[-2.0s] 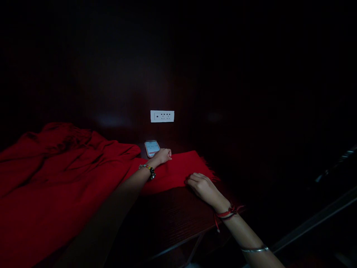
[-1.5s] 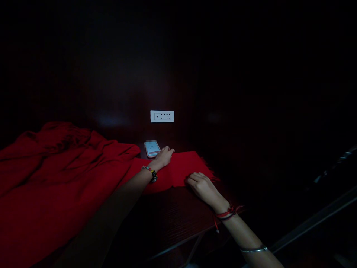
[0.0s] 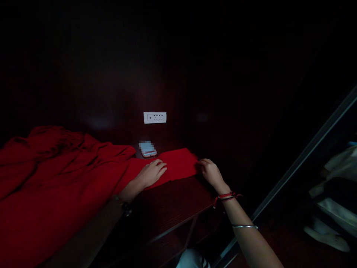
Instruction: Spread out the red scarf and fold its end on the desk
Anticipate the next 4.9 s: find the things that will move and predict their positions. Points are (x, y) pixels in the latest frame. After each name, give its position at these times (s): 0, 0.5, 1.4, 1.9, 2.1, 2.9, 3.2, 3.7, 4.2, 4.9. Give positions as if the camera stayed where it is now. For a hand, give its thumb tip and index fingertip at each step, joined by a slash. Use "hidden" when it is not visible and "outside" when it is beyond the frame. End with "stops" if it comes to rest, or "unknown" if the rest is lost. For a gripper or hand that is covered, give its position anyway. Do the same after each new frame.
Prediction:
red fringed scarf: (94, 175) (98, 171) (98, 170) (97, 173) (94, 175) (95, 174) (91, 176) (85, 180) stops
left hand: (166, 169)/(167, 165) (170, 164)/(166, 157) (171, 161)/(166, 156) (175, 169)/(170, 161) (175, 169)/(170, 160) (175, 162)/(170, 156) (160, 173)/(156, 162) (132, 194)/(147, 184) (139, 178)/(141, 178) (138, 178)/(140, 178)
right hand: (203, 166)/(196, 163) (174, 160)/(173, 155) (181, 156)/(182, 151) (181, 165)/(181, 158) (186, 162)/(188, 156) (178, 160)/(177, 154) (172, 161)/(171, 153) (155, 176)/(151, 173) (159, 185)/(152, 175) (167, 177)/(167, 177)

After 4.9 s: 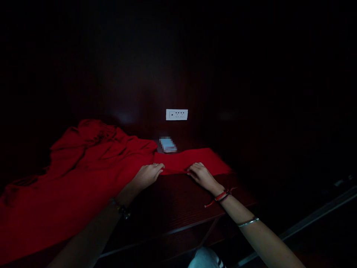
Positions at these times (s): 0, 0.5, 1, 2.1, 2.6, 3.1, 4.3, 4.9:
left hand: (161, 171)/(162, 171) (171, 176)/(171, 175) (171, 174)/(170, 174) (175, 174)/(175, 175) (174, 173)/(175, 172) (176, 174)/(177, 173) (180, 180)/(183, 180) (176, 167)/(180, 166)

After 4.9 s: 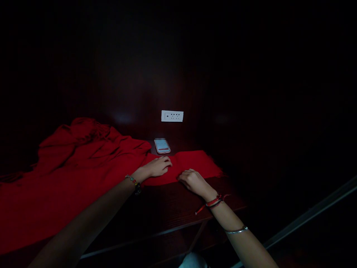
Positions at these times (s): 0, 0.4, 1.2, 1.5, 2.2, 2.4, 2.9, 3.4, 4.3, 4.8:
red fringed scarf: (112, 166) (113, 165) (114, 164) (111, 165) (107, 168) (106, 168) (106, 168) stops
left hand: (168, 168)/(172, 167) (166, 160)/(167, 157) (170, 167)/(172, 160) (162, 183)/(165, 177) (160, 177)/(160, 178) (160, 177)/(159, 178) (158, 178)/(160, 175) (153, 177)/(153, 174) (146, 174)/(149, 175) (147, 173)/(146, 175)
right hand: (181, 180)/(179, 182) (181, 180)/(179, 182) (181, 180)/(179, 181) (180, 177)/(178, 177) (174, 177)/(175, 179) (173, 177)/(173, 176) (167, 177)/(168, 178) (162, 179)/(161, 174) (167, 174)/(167, 175) (155, 179)/(155, 176)

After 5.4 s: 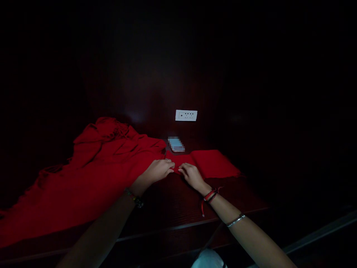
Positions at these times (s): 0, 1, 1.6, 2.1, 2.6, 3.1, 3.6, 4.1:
left hand: (172, 171)/(171, 169) (167, 176)/(166, 178) (170, 171)/(174, 173) (169, 159)/(173, 160) (169, 156)/(170, 153) (167, 173)/(171, 170) (166, 173)/(168, 173) (168, 172)/(166, 172)
right hand: (179, 170)/(178, 170) (179, 180)/(177, 182) (181, 181)/(178, 182) (181, 180)/(177, 181) (181, 180)/(178, 182) (180, 180)/(176, 181) (179, 175)/(176, 173) (175, 176)/(175, 173)

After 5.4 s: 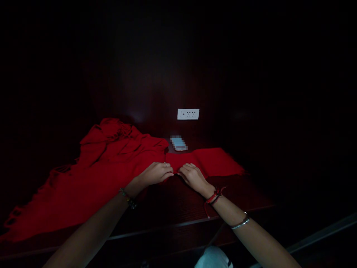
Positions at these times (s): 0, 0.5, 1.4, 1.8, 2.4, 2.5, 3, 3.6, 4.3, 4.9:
left hand: (173, 174)/(170, 174) (171, 176)/(174, 179) (168, 156)/(171, 153) (168, 157)/(170, 153) (175, 182)/(176, 174) (171, 179)/(172, 176) (169, 177)/(170, 178) (173, 173)/(176, 174) (169, 154)/(172, 151) (171, 153)/(175, 146)
right hand: (179, 174)/(180, 175) (181, 182)/(180, 183) (180, 180)/(177, 179) (178, 176)/(177, 175) (183, 182)/(183, 175) (183, 181)/(183, 175) (189, 177)/(189, 178) (186, 176)/(184, 175) (175, 178)/(172, 177) (189, 177)/(183, 171)

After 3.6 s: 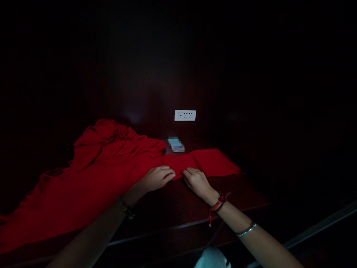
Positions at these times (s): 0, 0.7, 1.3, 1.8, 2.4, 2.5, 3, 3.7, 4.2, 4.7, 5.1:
red fringed scarf: (128, 166) (129, 164) (129, 164) (133, 160) (150, 156) (151, 156) (150, 157) (150, 158) (152, 157) (142, 161) (139, 161)
left hand: (171, 175)/(174, 175) (166, 155)/(169, 153) (168, 154)/(172, 147) (182, 136)/(184, 132) (203, 132)/(205, 122) (205, 131)/(204, 122) (207, 138)/(209, 130) (206, 142)/(213, 137) (213, 150)/(215, 146) (188, 174)/(185, 163) (171, 156)/(174, 154)
right hand: (184, 177)/(182, 177) (173, 180)/(170, 178) (187, 179)/(181, 172) (204, 161)/(197, 156) (232, 150)/(226, 147) (232, 150)/(226, 148) (233, 157)/(228, 156) (233, 164)/(228, 163) (234, 170)/(228, 169) (213, 150)/(212, 148) (218, 145)/(216, 142)

